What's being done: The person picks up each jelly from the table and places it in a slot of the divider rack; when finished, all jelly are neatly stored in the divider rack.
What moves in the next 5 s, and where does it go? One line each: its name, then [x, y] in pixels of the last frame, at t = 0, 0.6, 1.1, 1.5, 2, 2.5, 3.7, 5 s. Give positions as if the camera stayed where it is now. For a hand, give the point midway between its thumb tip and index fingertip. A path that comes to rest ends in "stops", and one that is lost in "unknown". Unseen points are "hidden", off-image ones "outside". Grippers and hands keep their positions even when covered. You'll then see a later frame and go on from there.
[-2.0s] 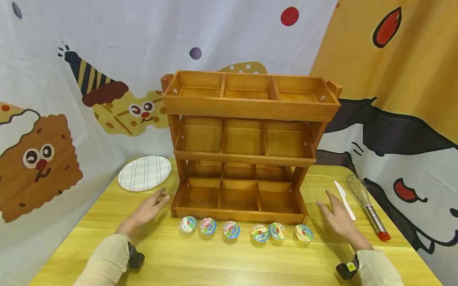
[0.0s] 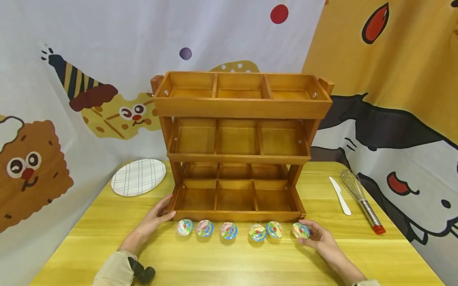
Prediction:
yellow jelly cup: [301, 230] [296, 224] [259, 206] [226, 194] [198, 188] [192, 191] stops
right hand: [301, 231] [296, 224] [259, 207] [225, 195] [195, 191] [190, 192] [233, 202] [276, 231]

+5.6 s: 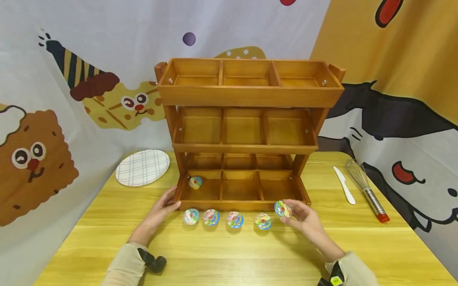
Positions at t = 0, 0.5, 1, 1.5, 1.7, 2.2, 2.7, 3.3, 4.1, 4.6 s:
yellow jelly cup: [283, 209] [242, 187] [208, 187] [201, 193] stops
yellow jelly cup: [263, 222] [263, 222] [263, 222] [263, 222] [263, 222] [263, 222] [263, 222] [263, 222] [263, 222] [252, 203]
right hand: [284, 212] [240, 188] [207, 189] [201, 194] [203, 194] [213, 189] [259, 213] [263, 226] [263, 225] [252, 207]

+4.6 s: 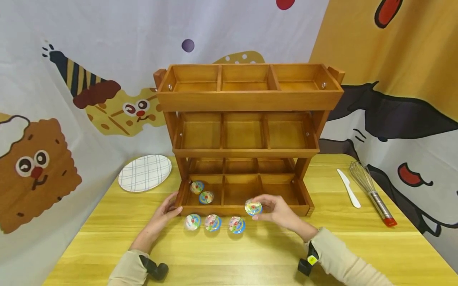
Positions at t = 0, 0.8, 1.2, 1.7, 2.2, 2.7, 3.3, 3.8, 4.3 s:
yellow jelly cup: [253, 207] [234, 188] stops
pink jelly cup: [237, 225] [237, 225] [237, 225] [237, 225] [237, 225] [236, 225] [236, 226] [238, 228] [248, 196]
right hand: [253, 212] [233, 192] [232, 190] [234, 187] [243, 210] [236, 228] [233, 229] [236, 230] [246, 198]

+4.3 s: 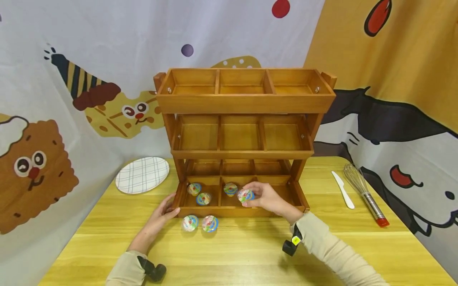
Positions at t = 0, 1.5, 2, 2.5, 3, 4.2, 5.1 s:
pink jelly cup: [210, 224] [210, 224] [210, 224] [209, 223] [210, 224] [259, 196] [267, 188]
right hand: [243, 199] [240, 197] [224, 208] [208, 226] [207, 226] [258, 199] [266, 189]

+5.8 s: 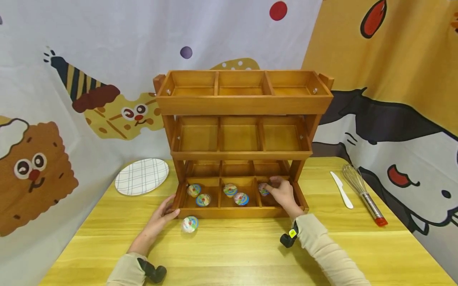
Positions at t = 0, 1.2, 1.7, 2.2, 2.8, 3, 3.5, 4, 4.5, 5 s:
white jelly cup: [190, 224] [190, 224] [189, 223] [190, 224] [230, 229] [254, 231] [287, 222] [282, 193] [277, 195] [277, 197]
right hand: [268, 183] [185, 225] [184, 225] [185, 225] [227, 232] [252, 234] [286, 223] [281, 195] [277, 197] [278, 198]

